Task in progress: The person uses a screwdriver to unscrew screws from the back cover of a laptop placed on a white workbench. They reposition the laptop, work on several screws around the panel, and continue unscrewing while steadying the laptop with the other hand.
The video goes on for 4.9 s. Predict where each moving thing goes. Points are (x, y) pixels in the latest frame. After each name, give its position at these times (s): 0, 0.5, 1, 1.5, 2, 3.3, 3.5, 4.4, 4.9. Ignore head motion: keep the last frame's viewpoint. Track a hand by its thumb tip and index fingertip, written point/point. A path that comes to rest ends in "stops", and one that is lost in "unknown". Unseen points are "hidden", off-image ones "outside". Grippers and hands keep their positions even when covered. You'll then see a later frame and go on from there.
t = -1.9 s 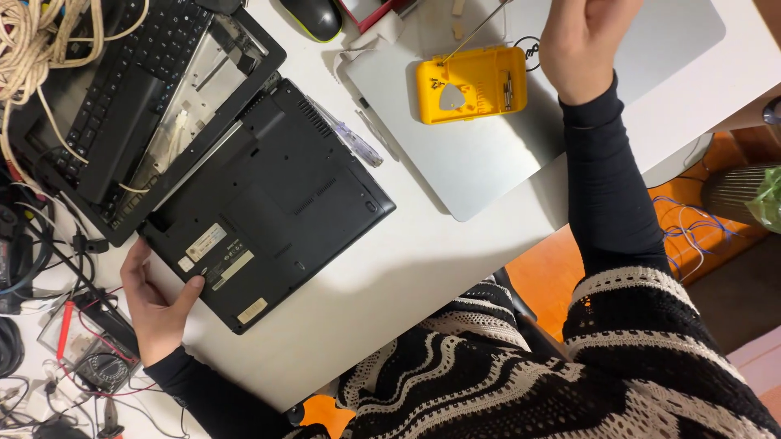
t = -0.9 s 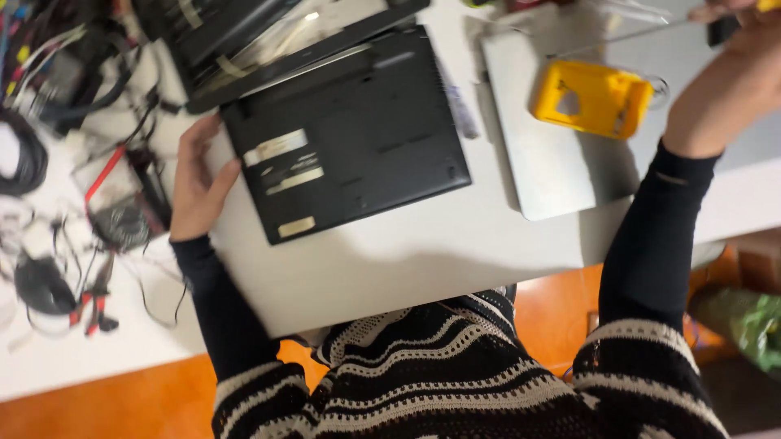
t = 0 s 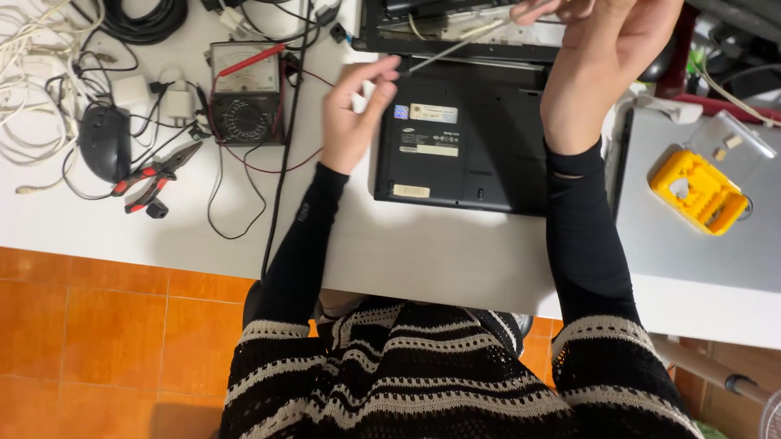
yellow and red screwdriver: (510, 21) (515, 12) (507, 18) (488, 29) (482, 34) (404, 18) (402, 17) (392, 16) (389, 18)
tiny screw: (405, 73) (394, 84) (397, 83) (396, 86) (397, 86) (389, 87) (390, 90) (381, 101) (380, 102)
left hand: (393, 85)/(393, 60) (404, 97)/(400, 79) (401, 90)/(393, 84) (400, 91)/(393, 86) (401, 92)/(394, 86) (392, 95)/(385, 88) (392, 99)/(386, 94) (328, 62)/(353, 49) (328, 62)/(351, 44)
right hand: outside outside outside (533, 8)/outside (520, 19)/outside (407, 27)/outside (404, 26)/outside (392, 31)/(401, 10) (387, 34)/(395, 13)

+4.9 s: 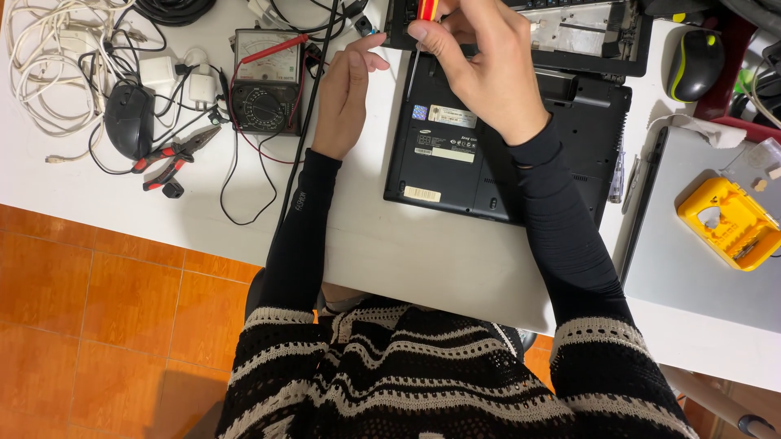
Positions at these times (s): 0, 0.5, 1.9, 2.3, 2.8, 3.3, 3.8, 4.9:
yellow and red screwdriver: (425, 15) (426, 14) (414, 35) (422, 24) (418, 34) (426, 34) (429, 41) (423, 50)
left hand: (357, 55)/(382, 39) (357, 55)/(383, 43) (405, 121)/(400, 51) (411, 126)/(405, 52) (412, 110)/(406, 54) (411, 98)/(405, 79) (412, 98)/(406, 70) (420, 122)/(406, 44)
right hand: (421, 31)/(432, 10) (423, 29)/(434, 12) (411, 48)/(401, 6) (421, 37)/outside (409, 50)/(395, 14) (417, 48)/(405, 13) (423, 50)/(406, 17) (423, 67)/(407, 27)

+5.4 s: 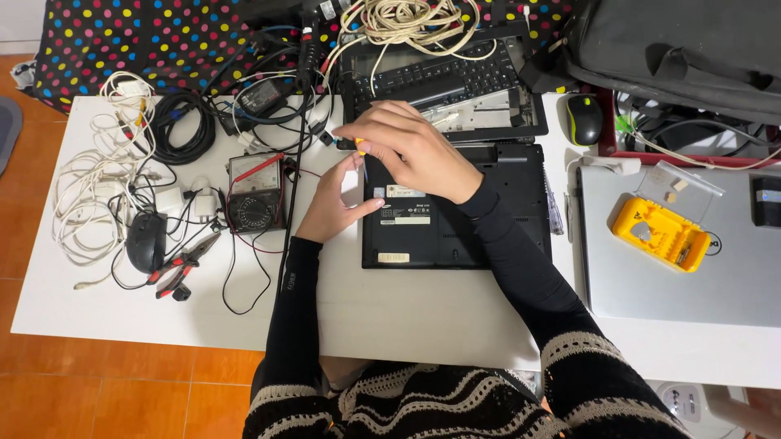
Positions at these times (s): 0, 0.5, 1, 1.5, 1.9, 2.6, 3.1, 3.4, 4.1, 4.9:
right hand: (364, 150)/(341, 132) (354, 158)/(340, 137) (354, 157)/(342, 139) (363, 157)/(344, 142) (361, 151)/(346, 139) (354, 160)/(338, 141) (353, 160)/(338, 146) (351, 163)/(336, 147) stops

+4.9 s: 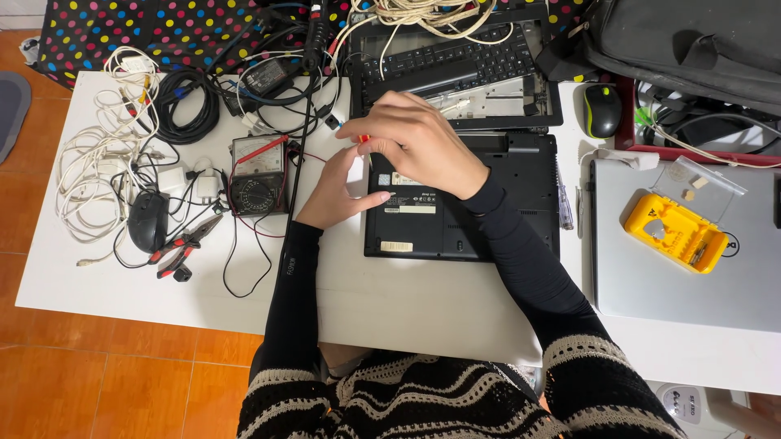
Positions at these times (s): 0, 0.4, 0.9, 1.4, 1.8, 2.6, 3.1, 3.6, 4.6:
yellow and red screwdriver: (362, 140) (361, 138) (359, 136) (359, 135) (358, 133) (360, 135) (361, 134) (358, 136) (367, 124)
right hand: (363, 144)/(343, 133) (361, 146)/(340, 128) (364, 137)/(346, 129) (362, 140)/(346, 127) (357, 142)/(344, 124) (353, 146)/(344, 126) (357, 146)/(342, 125) (355, 146)/(342, 125) (362, 135)/(347, 102)

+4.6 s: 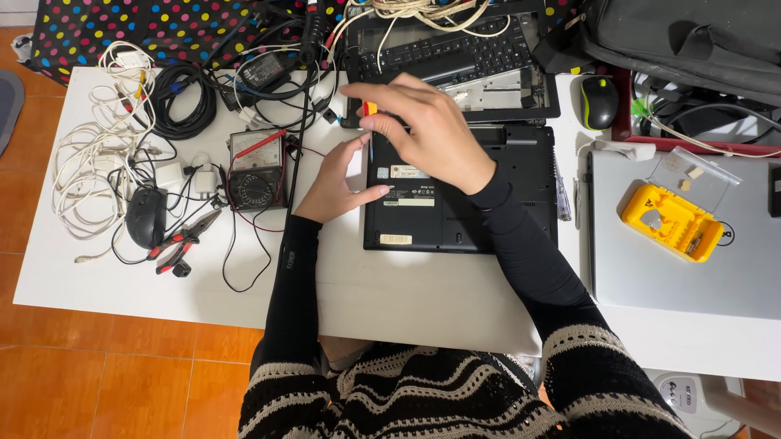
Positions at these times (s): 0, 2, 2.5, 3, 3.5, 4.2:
yellow and red screwdriver: (369, 113) hidden hidden hidden (741, 172) (779, 155)
left hand: (386, 191)/(369, 135) (421, 191)/(425, 151) (425, 190)/(425, 150) (429, 191)/(428, 148) (426, 192)/(426, 149) (441, 191)/(435, 152)
right hand: (363, 124)/(348, 91) outside unknown

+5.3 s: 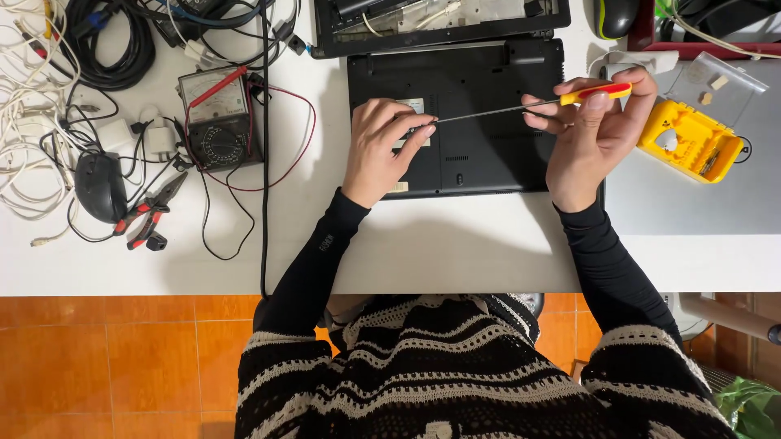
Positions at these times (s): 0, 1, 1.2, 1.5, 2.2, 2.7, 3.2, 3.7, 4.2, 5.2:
yellow and red screwdriver: (552, 102) (535, 126) (536, 118) (539, 115) (682, 51) (702, 42) (723, 64) (670, 68) (480, 105) (416, 147)
tiny screw: (434, 122) (437, 131) (439, 134) (441, 133) (542, 63) (554, 57) (558, 71) (524, 92) (391, 159) (368, 190)
left hand: (431, 131)/(428, 120) (432, 135)/(429, 128) (433, 140)/(431, 133) (434, 140)/(432, 131) (408, 109)/(405, 90) (351, 86)/(334, 52) (349, 84)/(332, 50) (318, 88)/(314, 48) (316, 82)/(334, 55) (327, 88)/(349, 65)
right hand: (597, 93)/(607, 85) (562, 126)/(592, 115) (567, 124)/(593, 92) (559, 115)/(600, 87) (728, 54)/outside (751, 46)/outside (774, 68)/outside (721, 78)/(695, 61) (502, 97)/(533, 54) (422, 148)/(425, 111)

